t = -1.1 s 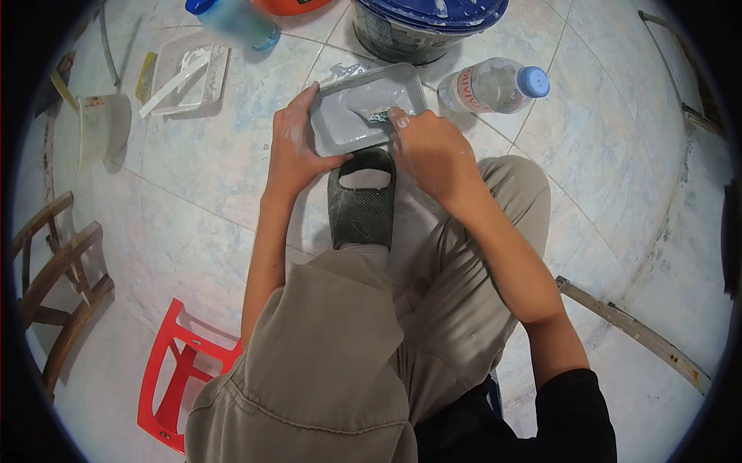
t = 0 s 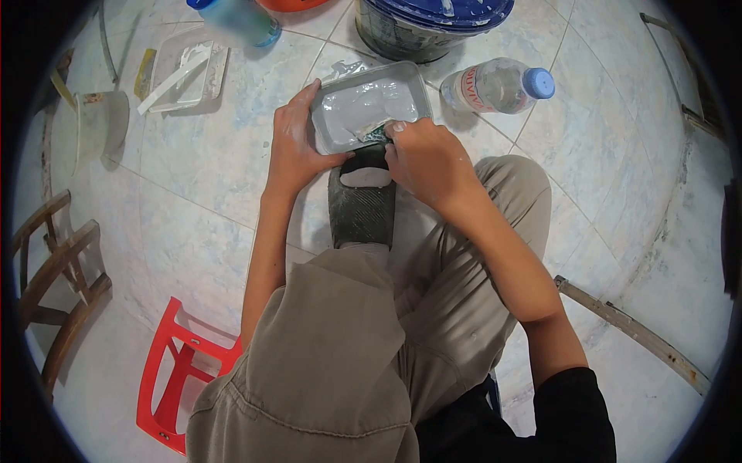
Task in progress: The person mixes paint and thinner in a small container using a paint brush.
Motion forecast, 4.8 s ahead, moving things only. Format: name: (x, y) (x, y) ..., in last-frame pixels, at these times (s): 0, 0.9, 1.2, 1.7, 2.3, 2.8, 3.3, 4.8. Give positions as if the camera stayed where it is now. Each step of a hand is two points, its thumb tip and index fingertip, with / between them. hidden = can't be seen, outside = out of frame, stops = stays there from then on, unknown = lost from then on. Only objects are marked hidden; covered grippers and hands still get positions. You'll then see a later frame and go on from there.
green and yellow paint brush: (378, 133) (407, 137) (406, 135) (399, 126) (390, 117) (384, 115) (380, 116) (386, 113)
right hand: (395, 148)/(396, 139) (431, 151)/(429, 138) (427, 148)/(425, 137) (415, 139)/(414, 124) (409, 128)/(404, 116) (398, 125)/(396, 112) (390, 133)/(389, 113) (391, 125)/(397, 116)

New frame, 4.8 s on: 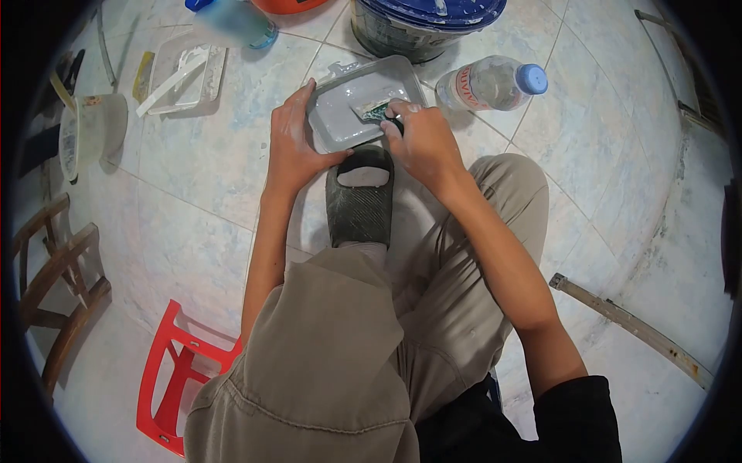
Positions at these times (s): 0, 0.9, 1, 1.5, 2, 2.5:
green and yellow paint brush: (381, 112) (383, 114) (384, 115) (392, 112) (394, 97) (386, 105)
right hand: (387, 124)/(392, 115) (390, 130)/(393, 113) (391, 133)/(393, 112) (406, 137)/(404, 106) (398, 113)/(401, 95) (385, 110)/(393, 100)

